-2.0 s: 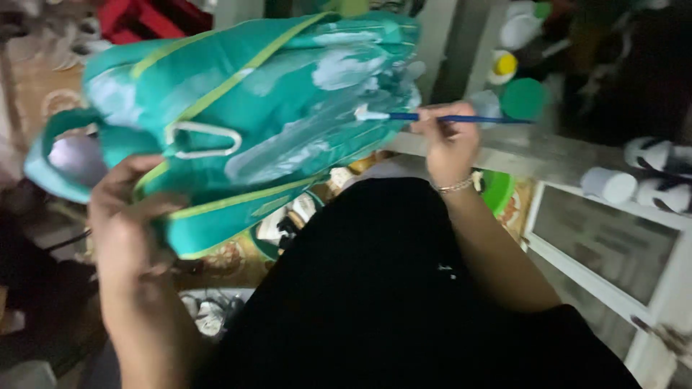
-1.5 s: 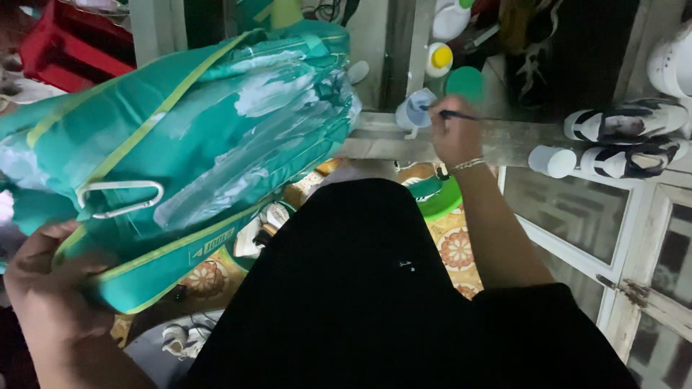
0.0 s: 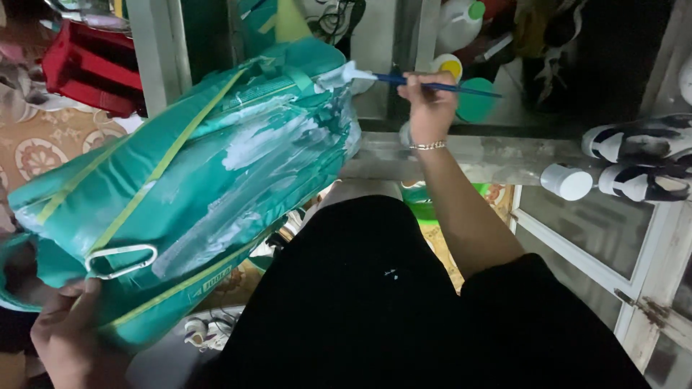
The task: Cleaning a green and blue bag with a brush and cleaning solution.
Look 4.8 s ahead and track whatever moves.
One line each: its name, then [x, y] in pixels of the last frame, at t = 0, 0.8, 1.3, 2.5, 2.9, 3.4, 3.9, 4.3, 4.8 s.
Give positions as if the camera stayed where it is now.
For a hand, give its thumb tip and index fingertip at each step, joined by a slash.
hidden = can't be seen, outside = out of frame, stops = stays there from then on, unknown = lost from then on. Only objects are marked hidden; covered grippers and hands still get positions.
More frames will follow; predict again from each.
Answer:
teal bag with yellow-green trim: [195, 184] [202, 187] [205, 187] [199, 189] [197, 186] [198, 188] [203, 193] [184, 202] [176, 207]
blue-handled paintbrush: [422, 83] [402, 94] [401, 107] [391, 115] [483, 133] [483, 136] [377, 140] [300, 157] [295, 164]
left hand: [92, 284]/[95, 280] [109, 283]/[110, 282] [116, 279]/[113, 276] [120, 280]/[119, 279] [120, 277]/[121, 275] [124, 275]/[125, 274] [136, 267]/[134, 267] [127, 270]/[124, 273] [125, 277]/[123, 281]
right hand: [411, 79]/[420, 81] [393, 85]/[404, 91] [390, 96]/[403, 105] [384, 107]/[396, 114] [467, 122]/[476, 124] [464, 129]/[472, 135] [392, 143]/[397, 141] [298, 158]/[308, 151] [292, 163]/[302, 158]

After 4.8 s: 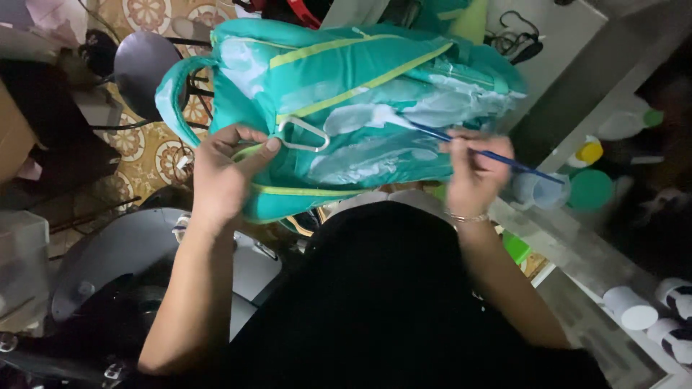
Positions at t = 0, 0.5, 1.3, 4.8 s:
teal bag with yellow-green trim: [357, 113] [305, 108] [243, 129] [359, 43]
blue-handled paintbrush: [463, 145] [387, 111] [470, 82] hidden
left hand: [276, 142]/[268, 144] [275, 158]/[262, 157] [251, 167]/[219, 143] outside
right hand: [460, 143]/[475, 144] [399, 105]/[417, 100] [485, 87]/[494, 86] unknown

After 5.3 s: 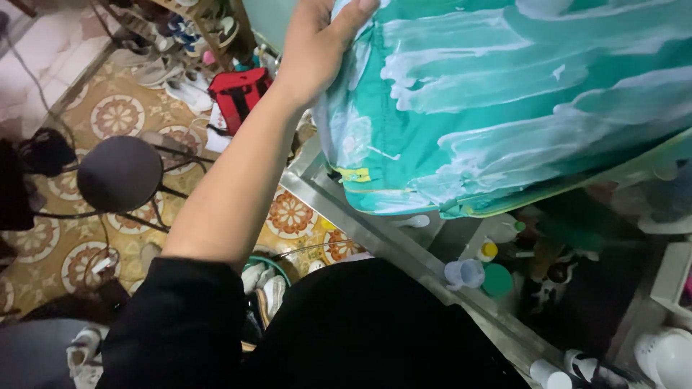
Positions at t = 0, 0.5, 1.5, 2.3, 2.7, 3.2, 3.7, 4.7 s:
teal bag with yellow-green trim: [503, 97] [480, 95] hidden hidden [409, 123] [413, 129] [413, 130] [421, 128]
blue-handled paintbrush: hidden hidden [635, 258] [528, 256] [574, 277] [472, 184] [455, 197] [446, 198]

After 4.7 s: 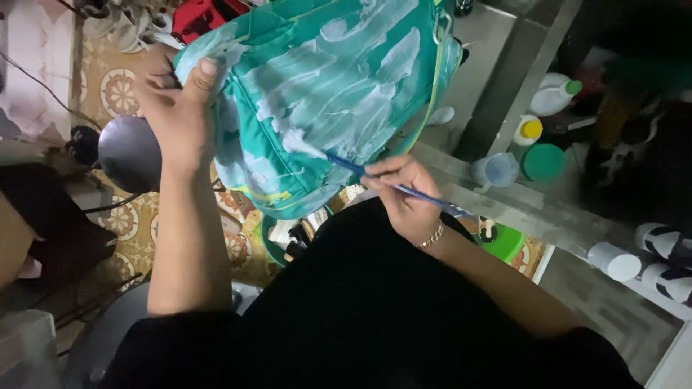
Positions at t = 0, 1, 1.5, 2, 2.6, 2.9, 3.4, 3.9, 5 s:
blue-handled paintbrush: [375, 177] [366, 186] [409, 162] [427, 158] [416, 166] [457, 132] [423, 122] [407, 109] [521, 188]
left hand: [212, 63]/[197, 78] [221, 74]/[197, 93] [225, 77]/[201, 95] [225, 79]/[205, 96] [220, 76]/[204, 92] [213, 74]/[197, 95] [219, 80]/[200, 97] [219, 81]/[204, 85] [219, 88]/[202, 84]
right hand: [379, 180]/[391, 181] [369, 182]/[382, 182] [406, 158]/[415, 161] [423, 154]/[435, 159] [421, 157]/[430, 161] [458, 125]/[467, 133] [433, 109]/[439, 116] [408, 98]/[418, 106] [506, 178]/[509, 184]

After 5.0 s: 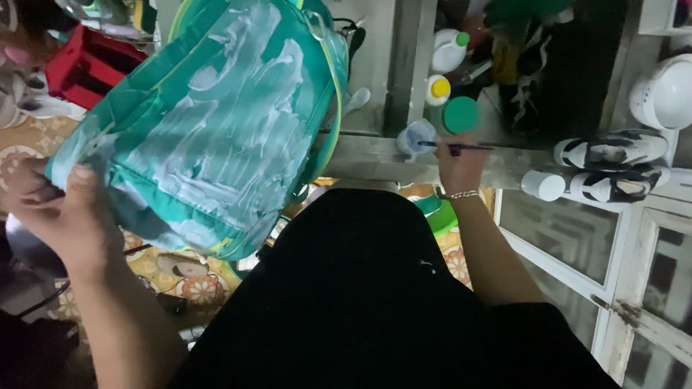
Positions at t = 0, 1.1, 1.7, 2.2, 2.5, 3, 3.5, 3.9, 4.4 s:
teal bag with yellow-green trim: [216, 130] [195, 113] [206, 100] [214, 89] [213, 90] [212, 78] [216, 78] [215, 75] [210, 90]
blue-handled paintbrush: [454, 146] [286, 45] [300, 48] [295, 75] [318, 2] outside outside [348, 15] [326, 91]
left hand: [84, 168]/[66, 167] [99, 180]/[88, 190] [109, 171]/[101, 184] [104, 168]/[99, 176] [109, 170]/[103, 177] [108, 168]/[100, 177] [112, 171]/[104, 181] [107, 164]/[100, 172] [88, 164]/[86, 174]
right hand: [438, 141]/[442, 145] [302, 35]/[313, 41] [299, 45]/[314, 49] [296, 67]/[308, 70] [317, 5]/[328, 13] outside/[337, 1] outside [351, 0]/[362, 7] [322, 79]/[334, 82]

